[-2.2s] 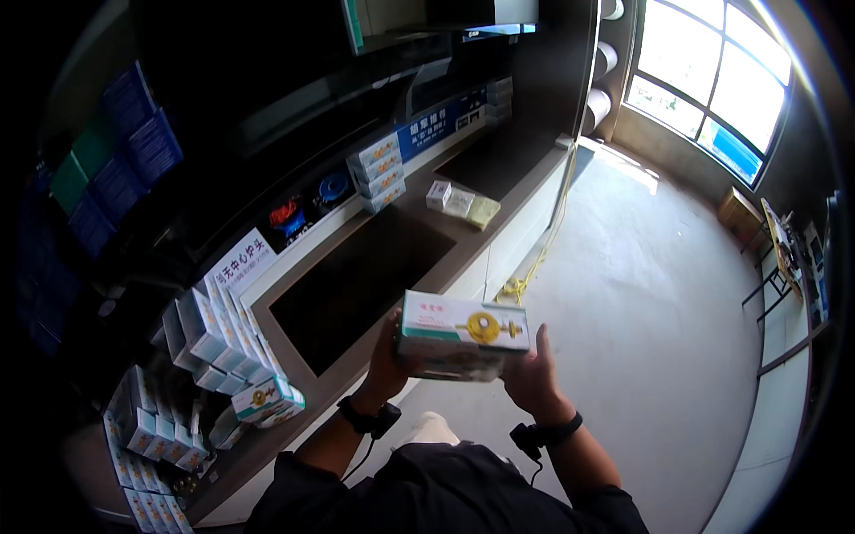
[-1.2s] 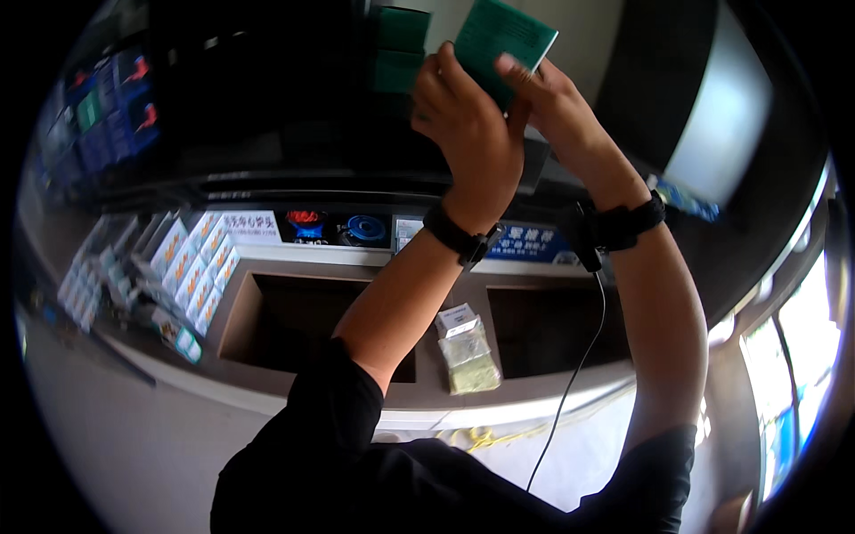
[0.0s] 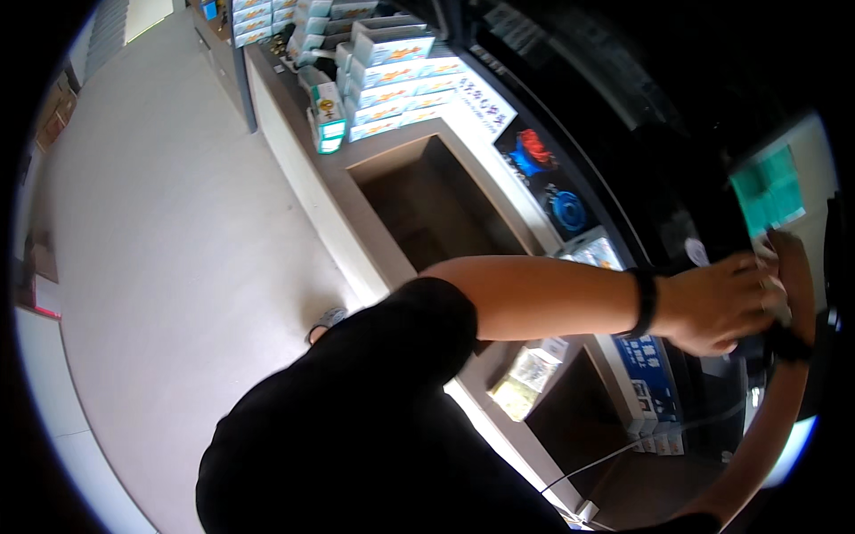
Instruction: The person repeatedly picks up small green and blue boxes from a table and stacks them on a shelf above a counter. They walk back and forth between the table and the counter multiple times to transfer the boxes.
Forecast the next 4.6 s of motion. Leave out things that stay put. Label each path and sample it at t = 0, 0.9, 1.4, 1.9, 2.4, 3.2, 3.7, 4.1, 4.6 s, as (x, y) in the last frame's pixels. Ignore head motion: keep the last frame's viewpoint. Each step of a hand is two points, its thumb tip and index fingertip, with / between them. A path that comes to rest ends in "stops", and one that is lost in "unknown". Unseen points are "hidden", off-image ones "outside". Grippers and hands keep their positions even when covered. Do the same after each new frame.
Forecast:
green and white regulator box: (326, 107) (336, 129) (337, 144) (355, 207) (637, 435) (793, 245) (790, 242) (781, 230) (785, 237)
crumpled green and white regulator box: (329, 136) (322, 145) (322, 154) (370, 166) (681, 346) (767, 256) (758, 272) (752, 242) (754, 243)
left hand: (734, 348)/(765, 324) (319, 105)/(317, 110) (305, 115)/(313, 129) (317, 165)/(345, 156) (580, 341)/(603, 307) (784, 284)/(778, 218) (748, 195)/(741, 188) (735, 182)/(727, 177) (774, 203)/(783, 203)
right hand: (773, 246)/(776, 231) (347, 140)/(355, 155) (347, 138)/(353, 149) (385, 220)/(432, 194) (668, 533)/(740, 454) (815, 260)/(802, 254) (763, 283)/(809, 256) (760, 256)/(793, 235) (778, 249)/(814, 229)

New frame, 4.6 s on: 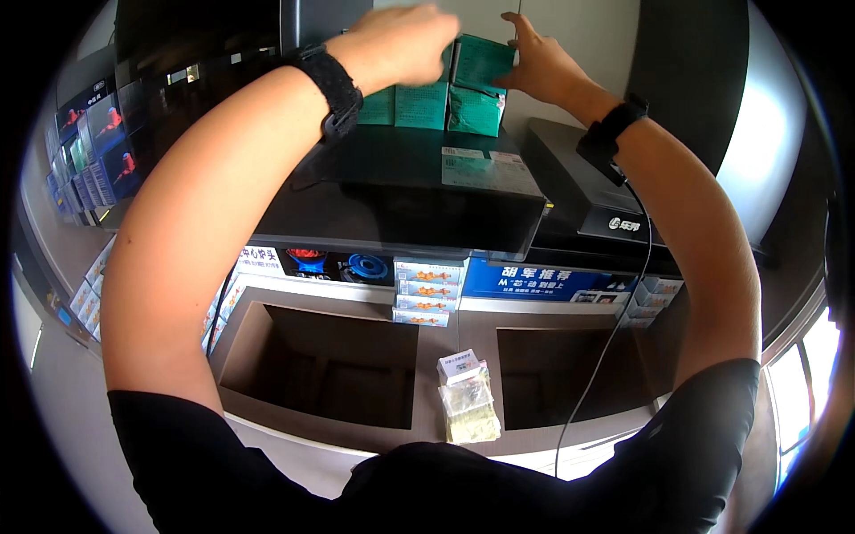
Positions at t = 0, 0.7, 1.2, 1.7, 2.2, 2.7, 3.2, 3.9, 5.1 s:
green and white regulator box: (482, 64) (491, 47) (492, 49) (474, 113) (457, 120) (424, 137) hidden hidden hidden
crumpled green and white regulator box: (474, 111) (477, 100) (528, 109) (612, 139) (620, 143) hidden hidden hidden hidden
left hand: (411, 71)/(432, 52) (467, 56)/(475, 34) (472, 61)/(480, 29) (461, 86)/(491, 87) (498, 144)/(536, 135) (298, 494)/(298, 488) outside outside (62, 419)/(64, 420)
right hand: (495, 80)/(506, 12) (437, 116)/(477, 97) (519, 95)/(517, 97) (612, 138)/(637, 133) (663, 145)/(672, 141) (384, 430)/(380, 434) (255, 461)/(258, 453) (222, 437)/(227, 436) (58, 355)/(59, 357)

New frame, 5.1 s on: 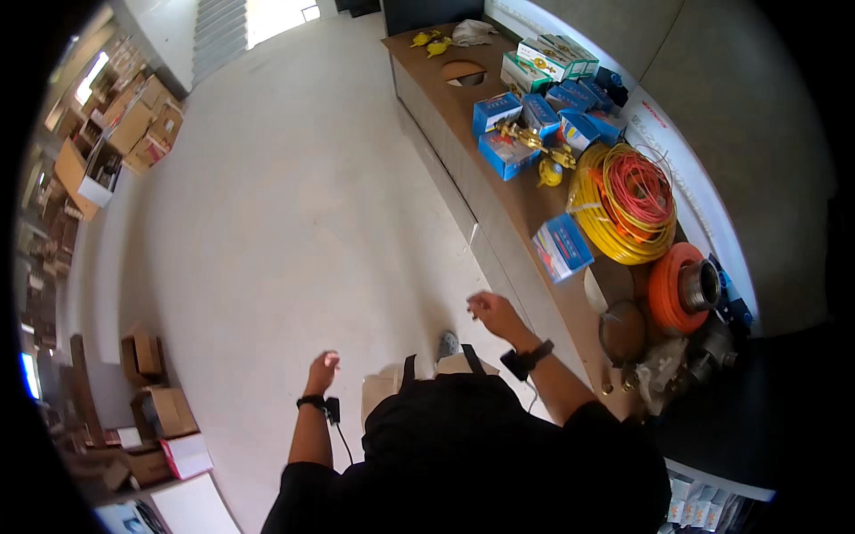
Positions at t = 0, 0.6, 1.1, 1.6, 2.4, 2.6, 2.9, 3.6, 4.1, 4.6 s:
green and white regulator box: (524, 71) (524, 71) (524, 71) (524, 71) (530, 70) (524, 69) (530, 84) (530, 92) (497, 60) (465, 152)
green and white regulator box: hidden (522, 91) (522, 91) (522, 91) (522, 91) (522, 91) (518, 83) (510, 64) (503, 50) (500, 116)
left hand: (335, 359)/(337, 356) (336, 210)/(336, 211) (406, 97)/(410, 98) (524, 66)/(522, 73) (513, 74)/(525, 60) (504, 74)/(521, 62) (512, 87)/(523, 72) (512, 92)/(521, 81) (475, 63)/(482, 46) (467, 126)/(494, 94)
right hand: (472, 306)/(470, 304) (519, 84)/(522, 81) (551, 73)/(554, 50) (551, 74)/(557, 49) (549, 71)/(559, 50) (549, 70)/(558, 49) (550, 72)/(559, 50) (546, 67)/(559, 50) (504, 48)/(526, 65) (444, 135)/(482, 152)

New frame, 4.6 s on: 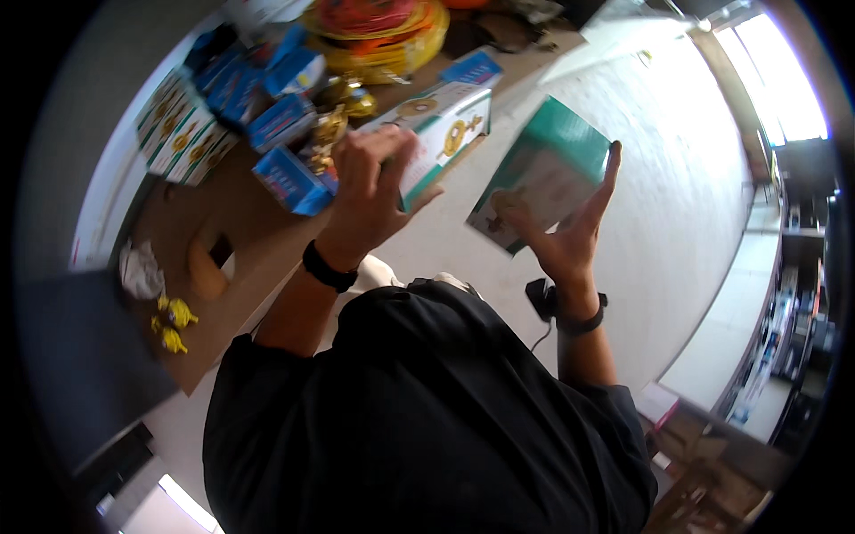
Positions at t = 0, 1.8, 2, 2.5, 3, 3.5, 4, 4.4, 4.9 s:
green and white regulator box: (541, 174) (726, 44) (734, 45) (745, 31) (740, 11) hidden hidden hidden hidden
green and white regulator box: (441, 133) (725, 28) (731, 27) (743, 17) hidden hidden hidden hidden hidden
left hand: (437, 190)/(420, 137) (718, 40)/(715, 25) (727, 39)/(725, 27) (740, 30)/(739, 22) (737, 17)/(736, 10) unknown
right hand: (512, 209)/(579, 144) (707, 36)/(721, 41) (715, 36)/(720, 35) (732, 29)/(734, 28) (730, 12)/(733, 10) unknown

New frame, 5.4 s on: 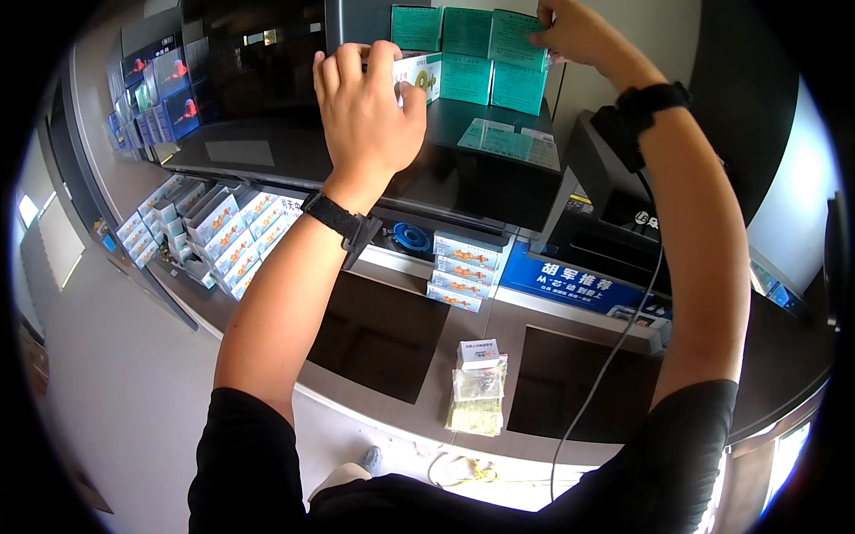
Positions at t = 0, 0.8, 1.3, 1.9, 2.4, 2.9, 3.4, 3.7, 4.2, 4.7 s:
green and white regulator box: (417, 77) (175, 158) hidden hidden hidden hidden hidden hidden hidden hidden
left hand: (394, 82)/(388, 59) (271, 410)/(276, 396) (196, 446)/(199, 442) (201, 510)/(201, 514) (165, 457)/(164, 459) (101, 381)/(103, 382) (100, 375)/(101, 378) (76, 289)/(77, 290) (85, 243)/(87, 243) (110, 204)/(116, 208)
right hand: (522, 23)/(528, 25) (174, 358)/(175, 340) (90, 345)/(87, 338) (88, 331)/(87, 328) (151, 337)/(156, 337) (139, 330)/(142, 331) (94, 275)/(96, 277) (92, 231)/(92, 234) (117, 207)/(118, 209) (117, 213)/(121, 211)

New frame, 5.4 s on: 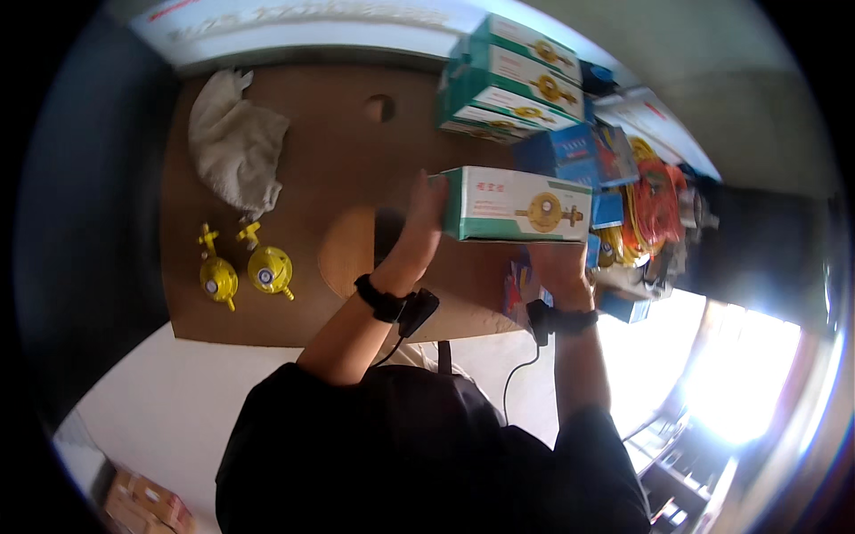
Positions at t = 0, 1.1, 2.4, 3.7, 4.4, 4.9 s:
green and white regulator box: (518, 204) (655, 407) (719, 349) (732, 301) (733, 285) (738, 286)
green and white regulator box: (448, 203) (660, 378) (718, 342) (726, 301) (727, 290) (733, 294)
left hand: (436, 183)/(443, 173) (654, 385)/(660, 354) (727, 330)/(720, 323) (735, 293)/(731, 293) (727, 275)/(728, 272) (734, 293)/(733, 289)
right hand: (532, 225)/(537, 202) (649, 404)/(652, 395) (712, 363)/(711, 352) (727, 311)/(724, 303) (733, 294)/(730, 287) (735, 280)/(735, 275)

